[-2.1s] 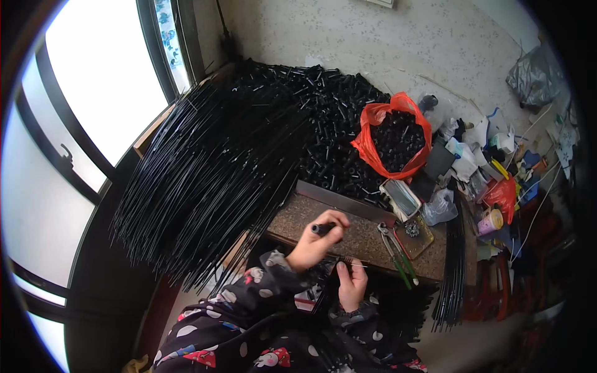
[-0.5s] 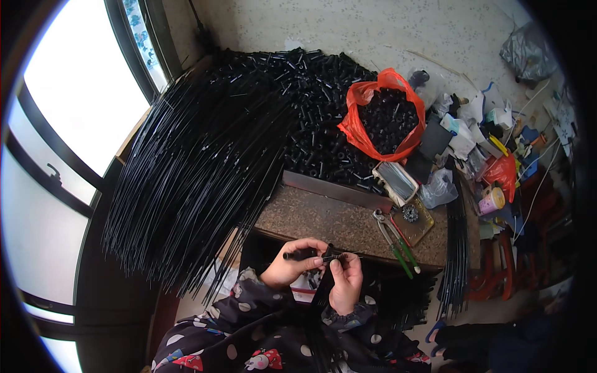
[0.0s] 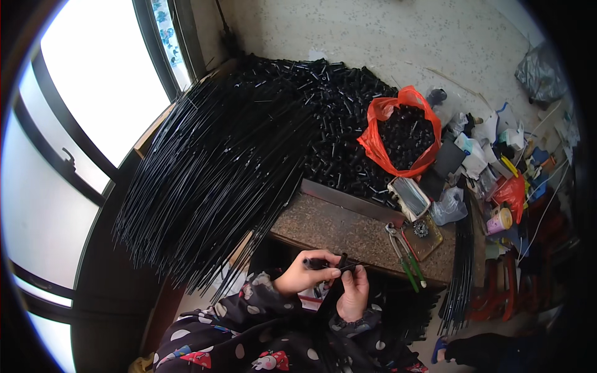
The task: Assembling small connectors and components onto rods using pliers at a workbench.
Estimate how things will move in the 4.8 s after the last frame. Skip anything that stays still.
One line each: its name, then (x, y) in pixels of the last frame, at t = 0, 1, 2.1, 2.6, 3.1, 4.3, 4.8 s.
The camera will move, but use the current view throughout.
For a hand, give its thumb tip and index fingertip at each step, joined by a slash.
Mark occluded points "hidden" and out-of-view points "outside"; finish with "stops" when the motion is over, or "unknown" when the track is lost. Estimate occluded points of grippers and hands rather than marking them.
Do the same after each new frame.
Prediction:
bundle of black umbrella ribs: (331, 294) (328, 297) (327, 297) (326, 304) (328, 300) (332, 340) (343, 293)
black tubular plastic runner: (317, 264) (343, 249) (335, 253) (333, 259) (340, 263) (359, 272) (375, 256)
left hand: (335, 271)/(338, 262) (357, 257)/(369, 244) (339, 260)/(341, 258) (331, 268)/(339, 264) (339, 268)/(343, 258) (338, 289)/(345, 279) (336, 266)/(351, 235)
right hand: (344, 272)/(345, 267) (340, 274)/(336, 270) (336, 277)/(332, 274) (337, 284)/(327, 279) (339, 286)/(330, 274) (352, 294)/(339, 281) (363, 279)/(354, 274)

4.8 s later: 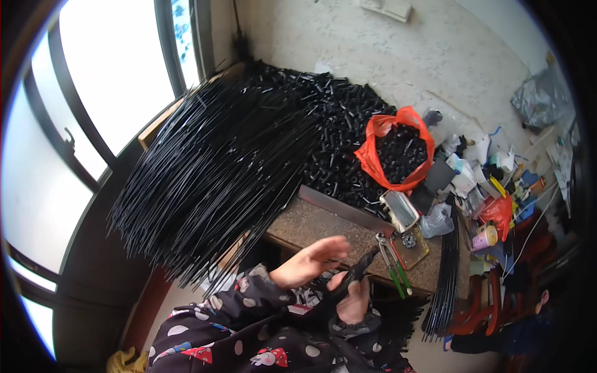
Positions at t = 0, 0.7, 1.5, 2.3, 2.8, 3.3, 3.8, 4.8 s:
green-handled pliers: (393, 264) (393, 264) (393, 264) (393, 264) (393, 264) (393, 264) (373, 269) (347, 303)
bundle of black umbrella ribs: (334, 294) (331, 284) (318, 283) (318, 275) (320, 266) (337, 252) (343, 250) (317, 239)
black tubular plastic runner: (366, 259) (363, 254) (335, 265) (333, 257) (331, 252) (347, 244) (352, 245) (329, 228)
left hand: (330, 266)/(343, 238) (303, 323)/(320, 279) (328, 285)/(331, 270) (325, 294)/(337, 263) (328, 278)/(333, 266) (348, 271)/(354, 254) (357, 282)/(365, 233) (339, 300)/(352, 235)
right hand: (354, 281)/(344, 276) (346, 277)/(351, 265) (323, 288)/(325, 277) (320, 280)/(334, 266) (325, 274)/(336, 270) (341, 286)/(350, 287) (371, 294)/(374, 286) (347, 329)/(344, 308)

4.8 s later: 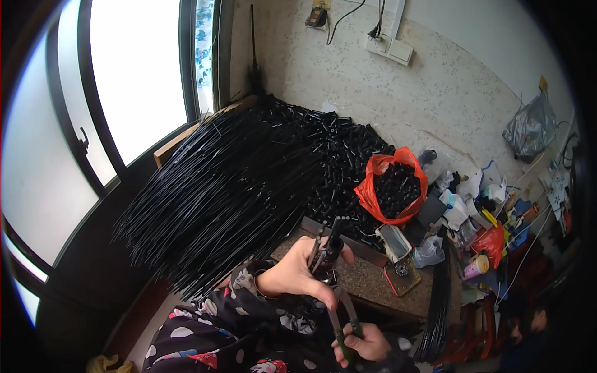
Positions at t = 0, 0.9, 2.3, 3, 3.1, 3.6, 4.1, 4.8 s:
green-handled pliers: (343, 320) (337, 308) (360, 287) (346, 298) (363, 297) (349, 306) (343, 308) (331, 306)
bundle of black umbrella ribs: (323, 258) (325, 253) (310, 254) (317, 247) (318, 243) (321, 251) (323, 249) (319, 254)
black tubular plastic runner: (333, 250) (336, 244) (316, 249) (328, 245) (329, 241) (334, 243) (332, 241) (324, 252)
left hand: (339, 308)/(351, 257) (346, 295)/(347, 252) (322, 279)/(320, 265) (339, 264)/(336, 256) (338, 263)/(335, 255) (339, 298)/(342, 255) (340, 289)/(339, 257) (347, 280)/(340, 259)
right hand: (343, 344)/(340, 326) (332, 332)/(328, 323) (375, 320)/(381, 312) (346, 317)/(356, 294) (357, 317)/(363, 302) (356, 324)/(360, 309) (342, 320)/(345, 308) (319, 325)/(318, 325)

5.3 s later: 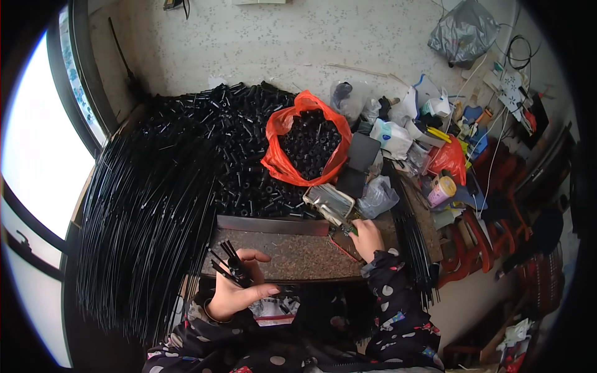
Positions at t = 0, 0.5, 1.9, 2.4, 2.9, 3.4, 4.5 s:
green-handled pliers: (340, 222) (354, 205) (362, 291) (287, 320) (295, 313) (276, 316) (321, 258)
bundle of black umbrella ribs: (235, 270) (251, 276) (278, 298) (220, 280) (234, 275) (211, 282) (185, 284)
black tubular plastic runner: (241, 271) (253, 276) (289, 289) (220, 269) (243, 267) (211, 271) (185, 279)
left hand: (275, 290)/(263, 259) (283, 295)/(274, 269) (308, 308)/(282, 260) (252, 315)/(244, 259) (266, 292)/(254, 284) (261, 303)/(241, 284) (224, 303)/(215, 286)
right hand: (353, 233)/(356, 224) (356, 227)/(362, 217) (291, 299)/(307, 286) (296, 336)/(288, 324) (309, 332)/(300, 324) (285, 332)/(283, 307) (326, 274)/(338, 268)

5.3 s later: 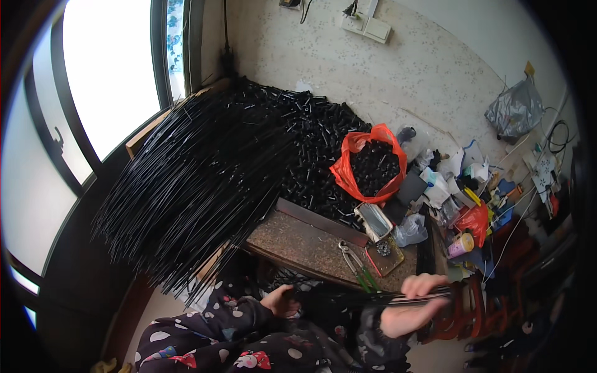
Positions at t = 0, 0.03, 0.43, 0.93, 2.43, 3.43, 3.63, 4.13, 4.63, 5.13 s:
bundle of black umbrella ribs: (364, 300) (358, 298) (336, 284) (321, 302) (326, 283) (356, 249) (360, 254) (348, 255) (315, 283) (323, 287)
short black plastic notched cap: hidden hidden hidden hidden hidden hidden hidden (366, 229) (336, 262) (341, 261)
left hand: (289, 287)/(295, 293) (290, 291)/(295, 298) (334, 275)/(340, 265) (330, 297)/(340, 283) (322, 281)/(323, 271) (352, 204)/(354, 200) (357, 188)/(357, 183) (360, 229)/(370, 222) (324, 258)/(333, 251) (330, 267)/(336, 253)
right hand: (452, 302)/(437, 280) (436, 303)/(421, 280) (367, 275)/(357, 267) (356, 292)/(347, 280) (345, 285)/(345, 274) (379, 240)/(375, 237) (383, 244)/(383, 241) (367, 249)/(366, 243) (334, 279)/(338, 268) (338, 280)/(346, 271)

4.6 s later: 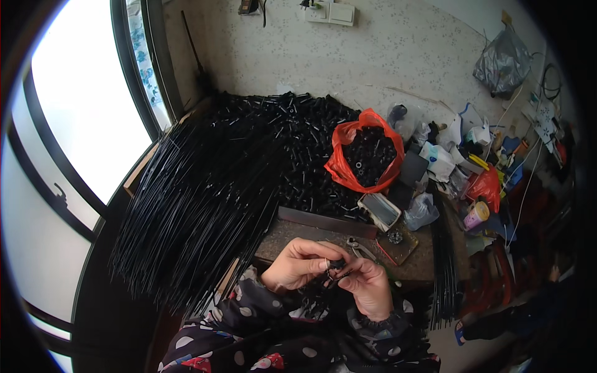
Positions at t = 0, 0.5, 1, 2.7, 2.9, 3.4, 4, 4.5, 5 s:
green-handled pliers: (364, 253) (364, 253) (364, 253) (364, 253) (364, 253) (364, 253) (364, 253) (350, 277) (331, 306)
bundle of black umbrella ribs: (319, 291) (324, 296) (323, 293) (341, 289) (334, 293) (319, 308) (294, 290) (287, 274) (294, 287)
short black plastic notched cap: (337, 267) (338, 268) (334, 268) (354, 265) (344, 273) (331, 284) (293, 283) (296, 278) (300, 273)
left hand: (324, 265)/(332, 257) (327, 276)/(332, 261) (333, 276)/(337, 258) (347, 274)/(343, 265) (347, 283)/(341, 268) (322, 283)/(343, 289) (316, 297)/(313, 290) (293, 233)/(318, 227) (299, 251)/(331, 253)
right hand: (339, 283)/(342, 272) (341, 285)/(348, 274) (346, 274)/(348, 260) (353, 273)/(357, 259) (351, 279)/(351, 270) (328, 297)/(358, 247) (363, 290)/(370, 276) (360, 304)/(357, 292) (353, 322)/(339, 321)

